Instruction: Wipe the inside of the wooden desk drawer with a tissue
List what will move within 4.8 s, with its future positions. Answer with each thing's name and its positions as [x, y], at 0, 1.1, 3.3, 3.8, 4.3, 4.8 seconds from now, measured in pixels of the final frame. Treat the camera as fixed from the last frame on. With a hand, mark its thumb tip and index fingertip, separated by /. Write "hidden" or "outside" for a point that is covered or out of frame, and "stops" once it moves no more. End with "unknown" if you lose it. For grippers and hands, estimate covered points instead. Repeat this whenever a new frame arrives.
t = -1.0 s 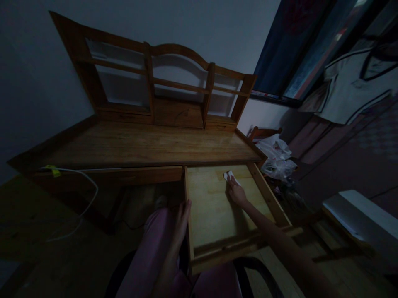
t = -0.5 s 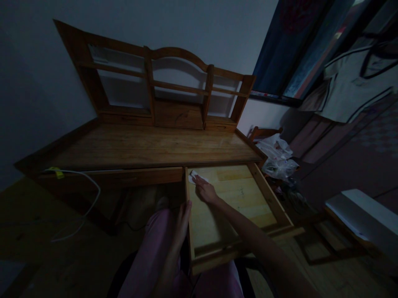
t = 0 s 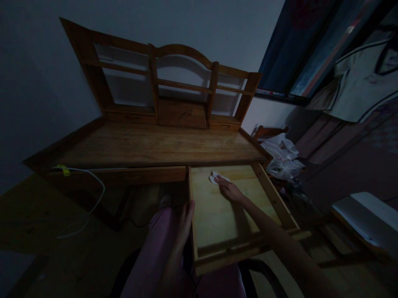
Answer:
white tissue: [215, 177] [256, 182] [256, 184] stops
right hand: [223, 187]/[216, 179] [262, 197]/[256, 183] [258, 192]/[257, 185] stops

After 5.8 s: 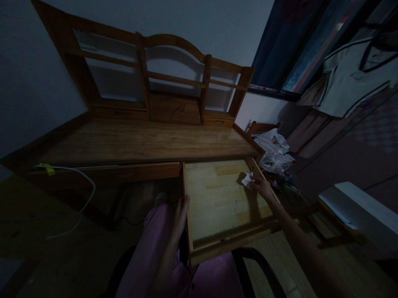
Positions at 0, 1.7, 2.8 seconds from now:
white tissue: [247, 180] [242, 184] [237, 181]
right hand: [252, 182]/[251, 177] [246, 184]/[244, 182] [241, 183]/[239, 175]

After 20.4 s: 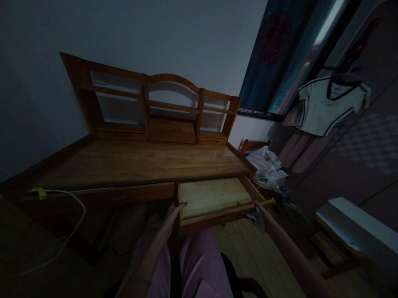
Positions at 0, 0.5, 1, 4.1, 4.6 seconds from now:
white tissue: [257, 219] [261, 227] [265, 235] [194, 228] [192, 226]

